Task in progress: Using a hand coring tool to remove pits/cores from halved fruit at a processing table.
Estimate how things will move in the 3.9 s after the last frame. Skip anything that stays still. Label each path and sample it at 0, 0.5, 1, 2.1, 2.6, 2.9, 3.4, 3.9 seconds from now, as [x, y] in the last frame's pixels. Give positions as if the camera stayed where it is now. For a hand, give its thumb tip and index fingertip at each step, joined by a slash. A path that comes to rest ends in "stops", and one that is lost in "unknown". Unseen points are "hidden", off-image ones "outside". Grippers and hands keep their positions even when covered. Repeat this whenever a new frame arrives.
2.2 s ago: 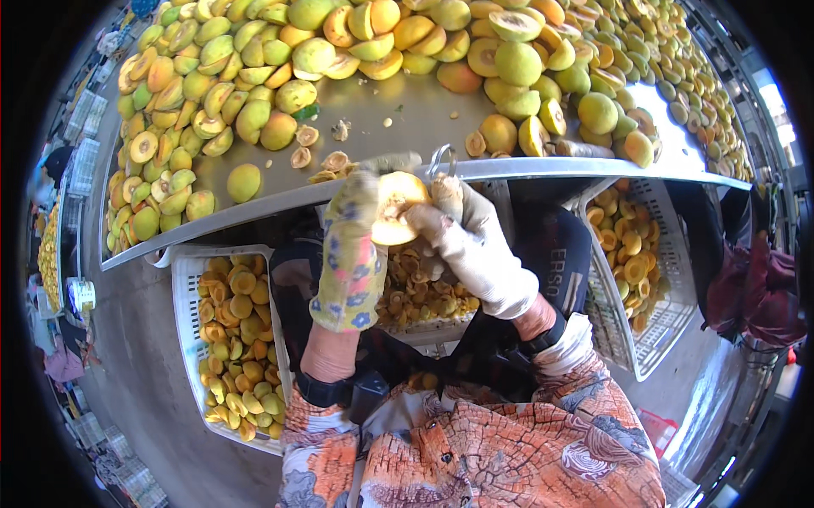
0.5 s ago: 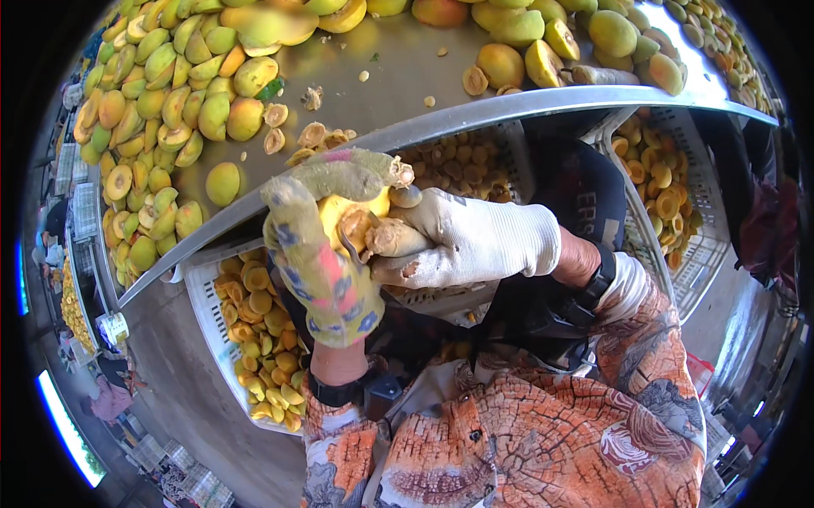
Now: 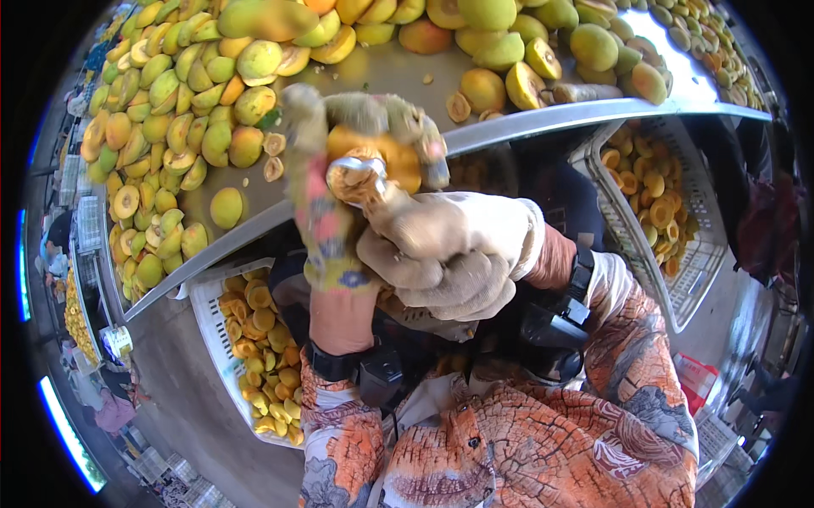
metal loop coring tool with wooden handle: [371, 189] [389, 157] [380, 203] [395, 200] [388, 211] [380, 204] [387, 224] [393, 244]
yellow peach half: [376, 159] [230, 268] hidden hidden hidden hidden hidden hidden
yellow-green peach half: [216, 142] [216, 142] [222, 121] [350, 186] [352, 197] [328, 195] [343, 209] [349, 235]
left hand: [279, 117]/[358, 126] [210, 246]/[226, 237] [228, 135]/[204, 134] [274, 170]/[326, 125] [313, 174]/[326, 146] [305, 193]/[305, 137] [280, 178]/[335, 153] [333, 206]/[356, 190]
right hand: [398, 243]/[423, 286] [411, 188]/[416, 160] [383, 231]/[362, 177] [390, 246]/[374, 213] [380, 247]/[368, 223] [378, 243]/[366, 254] [388, 258]/[371, 208] [409, 280]/[375, 228]

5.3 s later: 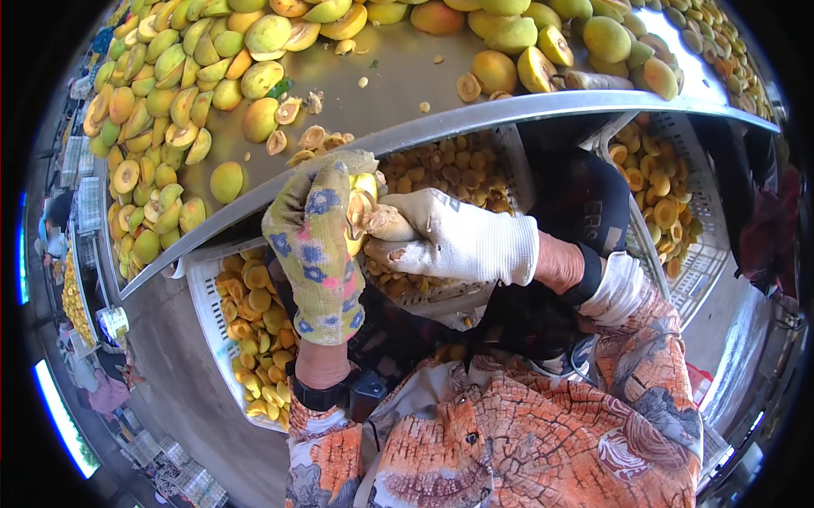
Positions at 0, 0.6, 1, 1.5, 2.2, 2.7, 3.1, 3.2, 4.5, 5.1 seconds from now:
metal loop coring tool with wooden handle: [383, 222] [413, 240] [399, 248] [388, 251] [388, 213] [392, 216] [381, 221] [390, 222] [385, 233] [392, 251]
yellow-green peach half: [361, 207] [387, 226] [383, 224] [369, 230] [356, 200] [356, 204] [369, 196] [378, 194] [374, 194] hidden
left hand: [332, 174]/[354, 163] [364, 191]/[390, 185] [361, 199]/[383, 194] [380, 211]/[389, 210] [299, 178]/[346, 158] [338, 208]/[355, 165] [351, 172]/[363, 167] [357, 174]/[368, 169] [372, 165]/[375, 154] [412, 181]/[415, 170]
right hand: [377, 256]/[376, 244] [406, 269]/[403, 258] [392, 276]/[388, 268] [385, 278]/[379, 276] [385, 247]/[412, 255] [393, 250]/[413, 255] [377, 248]/[387, 257] [383, 250]/[390, 258] [384, 266]/[401, 276] [400, 258]/[433, 268]

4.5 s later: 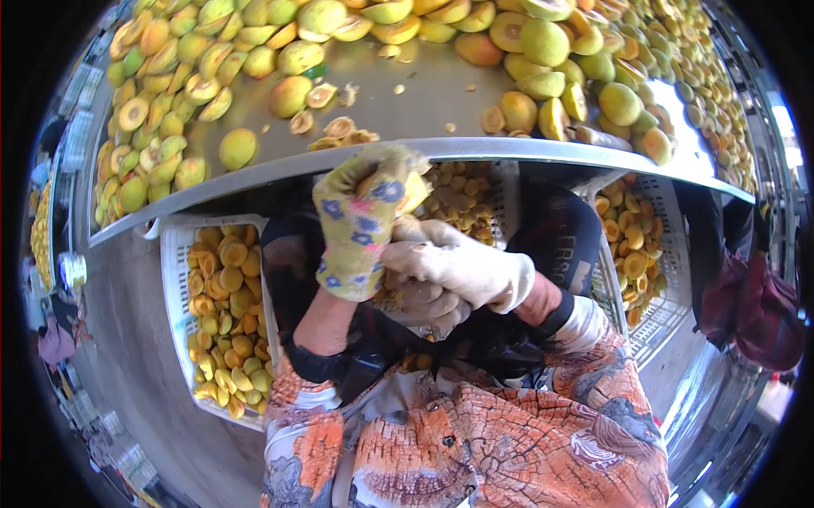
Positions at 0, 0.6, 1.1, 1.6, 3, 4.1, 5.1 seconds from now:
metal loop coring tool with wooden handle: [407, 230] [404, 248] [439, 236] [409, 220] [416, 236] [439, 237] [435, 244]
orange-green peach half: [290, 97] [290, 97] [290, 97] [290, 97] [270, 99] [436, 202] [411, 179]
left hand: [414, 165]/[417, 156] [443, 189]/[444, 181] [442, 201]/[444, 168] [386, 186]/[384, 155] [215, 76]/[285, 56] [388, 154]/[406, 156] [345, 112]/[389, 134]
right hand: [400, 259]/[411, 273] [413, 255]/[439, 272] [439, 235]/[459, 255] [402, 259]/[420, 265] [423, 269]/[420, 245] [432, 274]/[420, 265] [441, 282]/[462, 300]

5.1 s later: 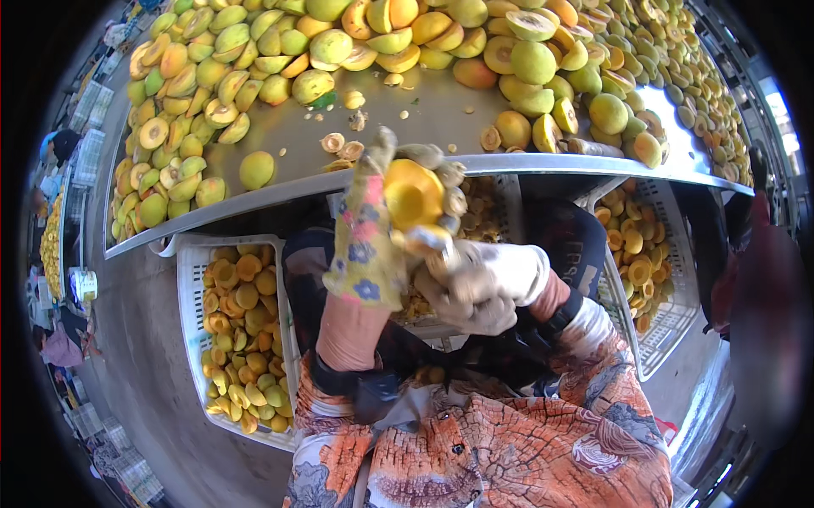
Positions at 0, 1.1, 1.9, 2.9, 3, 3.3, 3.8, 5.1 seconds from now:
metal loop coring tool with wooden handle: [438, 253] [420, 296] [421, 240] [421, 246] [428, 235] [428, 235] [446, 223] [432, 267]
round yellow-green peach half: [257, 170] [255, 159] [399, 216] [407, 230] [409, 213] [420, 203] [439, 192] [214, 276]
left hand: [350, 137]/[391, 156] [227, 128]/[278, 113] [392, 203]/[379, 177] [402, 187]/[413, 196] [403, 186]/[415, 188] [405, 190]/[415, 177] [412, 130]/[448, 169] [200, 256]/[211, 246]
right hand: [445, 286]/[466, 304] [433, 310]/[436, 294] [419, 264]/[429, 240] [422, 268]/[412, 235] [424, 262]/[414, 230] [415, 257]/[413, 265] [428, 253]/[439, 272] [441, 293]/[433, 269]

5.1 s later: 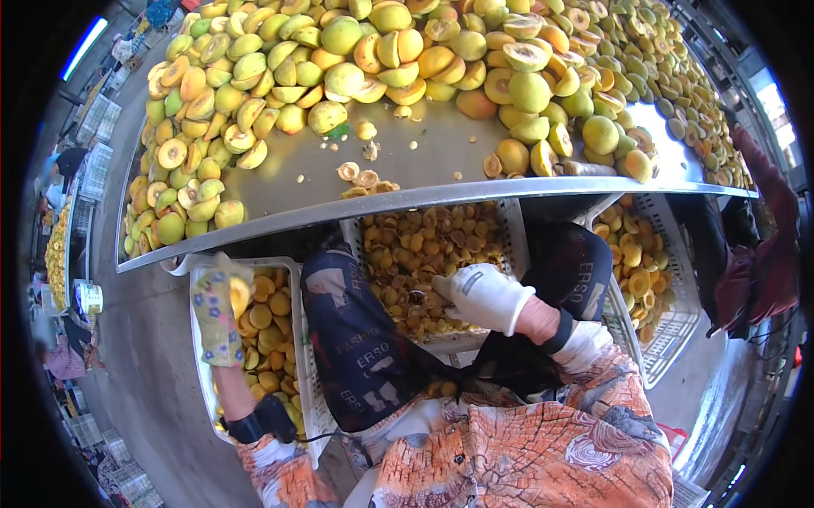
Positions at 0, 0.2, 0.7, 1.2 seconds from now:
metal loop coring tool with wooden handle: [440, 288] [418, 294] [417, 286] [444, 248]
speckled yellow peach half: [327, 117] [327, 117] [323, 113] [373, 202]
left hand: [224, 277]/[233, 268] [232, 276]/[227, 265] [350, 134]/[338, 120] [316, 166]/[364, 157]
right hand: [449, 312]/[441, 290] [444, 311]/[440, 288] [435, 301]/[440, 274] [431, 278]/[433, 264]

